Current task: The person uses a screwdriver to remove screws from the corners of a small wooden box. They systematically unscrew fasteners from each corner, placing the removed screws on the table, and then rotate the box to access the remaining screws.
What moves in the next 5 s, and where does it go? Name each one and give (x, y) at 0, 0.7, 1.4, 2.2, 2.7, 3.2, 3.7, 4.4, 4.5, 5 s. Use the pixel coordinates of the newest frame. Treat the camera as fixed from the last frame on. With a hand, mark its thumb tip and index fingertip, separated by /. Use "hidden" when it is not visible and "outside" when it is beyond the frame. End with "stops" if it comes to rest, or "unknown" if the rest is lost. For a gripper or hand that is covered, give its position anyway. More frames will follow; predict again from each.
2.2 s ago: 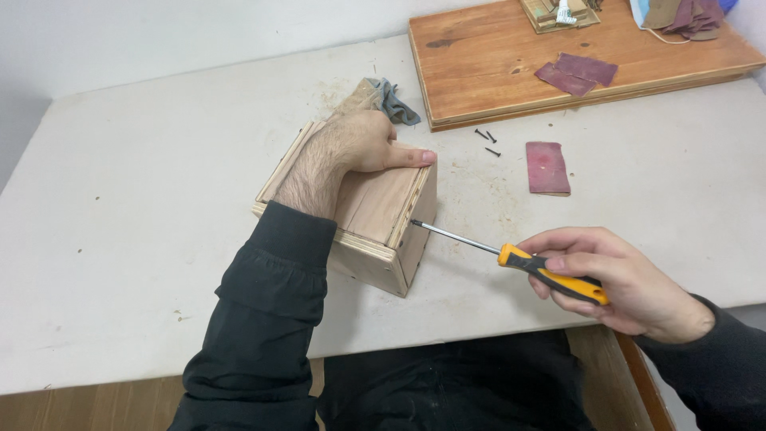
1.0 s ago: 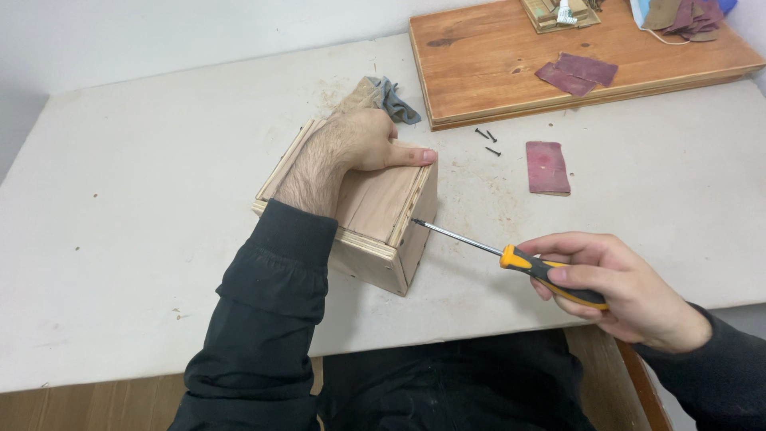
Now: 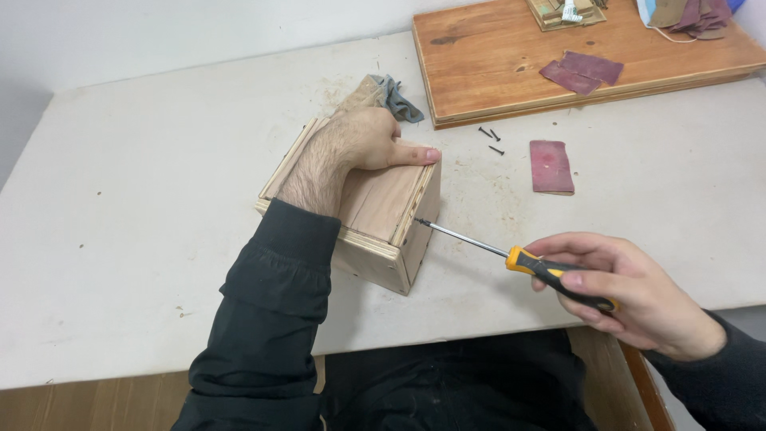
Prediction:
right hand: (561, 278)/(527, 253) (556, 307)/(528, 270) (556, 290)/(520, 268) (549, 286)/(552, 255) (533, 260)/(559, 262) (521, 280)/(545, 253) (533, 280)/(543, 240) (553, 272)/(557, 259) (558, 272)/(564, 262) (553, 285)/(560, 264)

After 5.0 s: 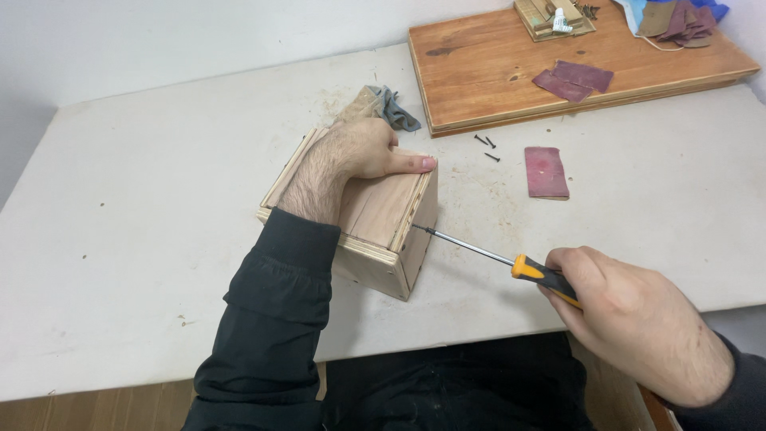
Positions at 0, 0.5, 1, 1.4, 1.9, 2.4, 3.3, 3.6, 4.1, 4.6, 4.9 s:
yellow and black screwdriver: (524, 268) (527, 263) (528, 256) (533, 247) (541, 239) (553, 241) (529, 248) (522, 248) (552, 243) stops
black screw: (420, 227) (420, 227) (420, 227) (420, 227) (420, 227) (420, 227) (420, 227) (420, 227) (420, 227) (434, 210) (436, 211)
left hand: (439, 163)/(383, 173) (438, 164)/(384, 174) (438, 163)/(381, 172) (433, 151)/(379, 167) (434, 153)/(380, 166) (433, 154)/(382, 164) (434, 153)/(378, 164) (434, 152)/(378, 166) (435, 154)/(392, 154) stops
right hand: (549, 288)/(555, 268) (553, 276)/(558, 266) (545, 268)/(554, 257) (540, 264)/(539, 242) (554, 252)/(549, 237) (545, 257)/(543, 235) (532, 258)/(531, 245) (531, 258)/(524, 243) (481, 248)/(478, 225) (432, 218)/(430, 219) (436, 219)/(431, 215)

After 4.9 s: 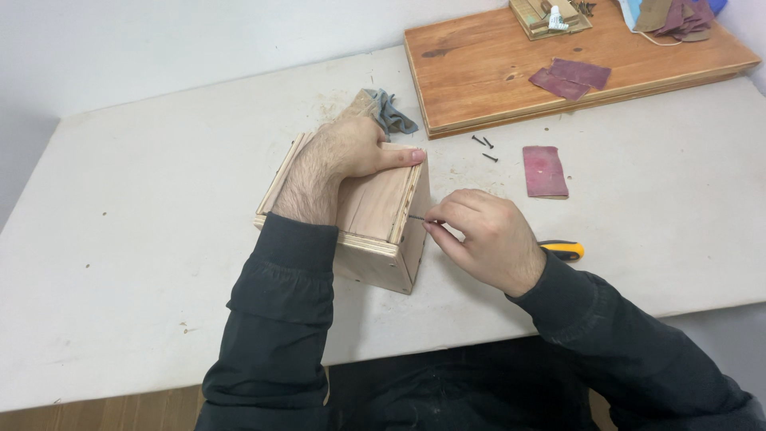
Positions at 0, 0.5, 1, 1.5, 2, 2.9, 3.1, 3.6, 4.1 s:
yellow and black screwdriver: (553, 250) (553, 250) (553, 250) (553, 250) (514, 250) (505, 269) stops
black screw: (419, 218) (417, 219) (469, 151) (488, 154) (467, 142) stops
right hand: (431, 222)/(426, 218) (417, 230)/(416, 219) (478, 154)/(469, 142) (496, 154)/(493, 146) (545, 266)/(550, 253) (546, 280)/(529, 270) (546, 278)/(528, 270) stops

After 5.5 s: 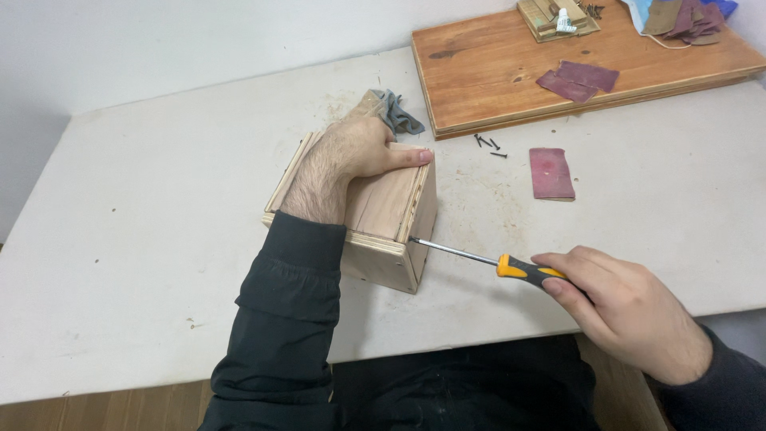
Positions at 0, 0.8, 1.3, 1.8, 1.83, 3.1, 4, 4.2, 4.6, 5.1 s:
left hand: (436, 156)/(385, 167) (433, 155)/(378, 169) (433, 155)/(379, 167) (433, 156)/(384, 169) (433, 156)/(384, 168) (433, 155)/(382, 167) (432, 157)/(383, 168) (434, 156)/(383, 169) (433, 156)/(383, 170) (443, 150)/(409, 144)
right hand: (549, 287)/(535, 259) (573, 276)/(549, 260) (548, 278)/(547, 259) (529, 282)/(539, 268) (531, 279)/(539, 267) (517, 269)/(527, 260) (558, 313)/(528, 301) (573, 303)/(548, 264) (560, 303)/(570, 274) (572, 316)/(569, 293)

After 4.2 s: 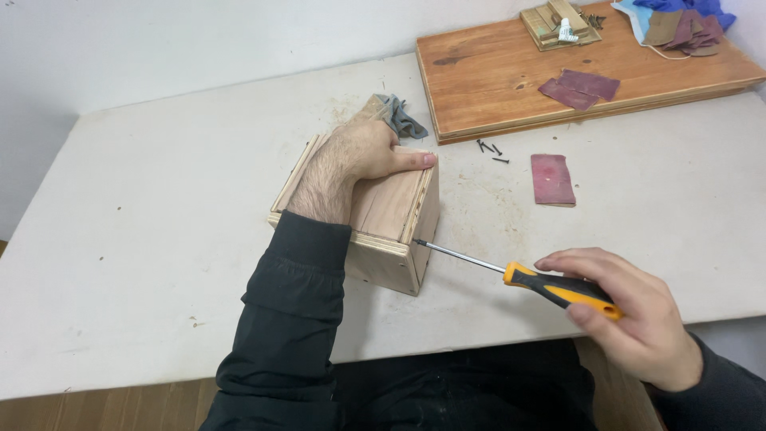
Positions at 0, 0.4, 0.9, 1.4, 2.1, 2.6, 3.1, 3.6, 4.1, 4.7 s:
left hand: (439, 159)/(388, 171) (438, 159)/(388, 172) (448, 154)/(415, 147) (585, 291)/(580, 281) (600, 287)/(581, 289) (599, 290)/(587, 306) (592, 284)/(584, 302) (591, 289)/(583, 291) (592, 288)/(586, 312) (601, 289)/(588, 299)
right hand: (576, 305)/(550, 267) (563, 305)/(573, 276) (574, 318)/(571, 296) (577, 326)/(620, 300) (582, 339)/(603, 287) (606, 311)/(607, 295) (596, 324)/(604, 298) (590, 323)/(617, 300) (593, 327)/(612, 297) (588, 330)/(620, 311)

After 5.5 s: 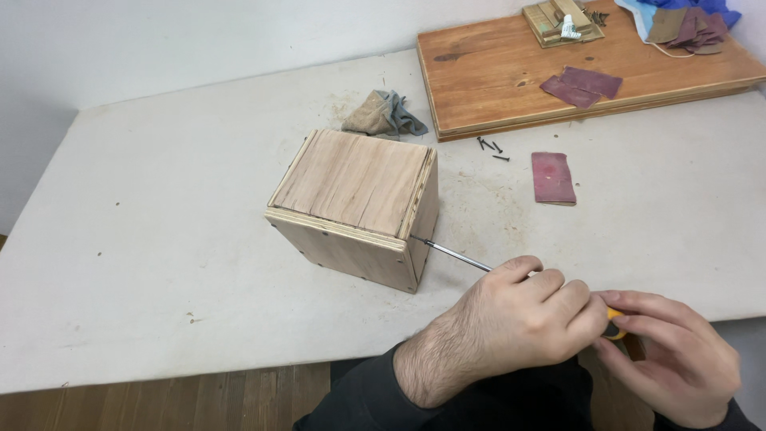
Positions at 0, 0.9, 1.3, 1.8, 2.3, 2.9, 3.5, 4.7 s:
yellow and black screwdriver: (522, 283) (531, 290) (552, 338) (570, 343) (509, 260) (535, 228) (533, 224) (512, 246)
small plywood box: (356, 210) (356, 210) (356, 210) (356, 210) (356, 210) (356, 210) (338, 217) (336, 239)
black screw: (419, 239) (419, 239) (417, 238) (476, 173) stops
left hand: (589, 288)/(577, 311) (578, 304)/(576, 331) (633, 382)/(596, 379) (641, 373)/(629, 392) (567, 275)/(554, 293) (450, 173)/(430, 138) (403, 178)/(408, 157) (356, 263)/(337, 275)
right hand: (588, 330)/(617, 323) (431, 266)/(429, 230) (425, 248)/(425, 245) (482, 172)/(477, 176) (589, 358)/(515, 270) (557, 266)/(543, 250) (551, 259)/(539, 247) (551, 268)/(526, 263)

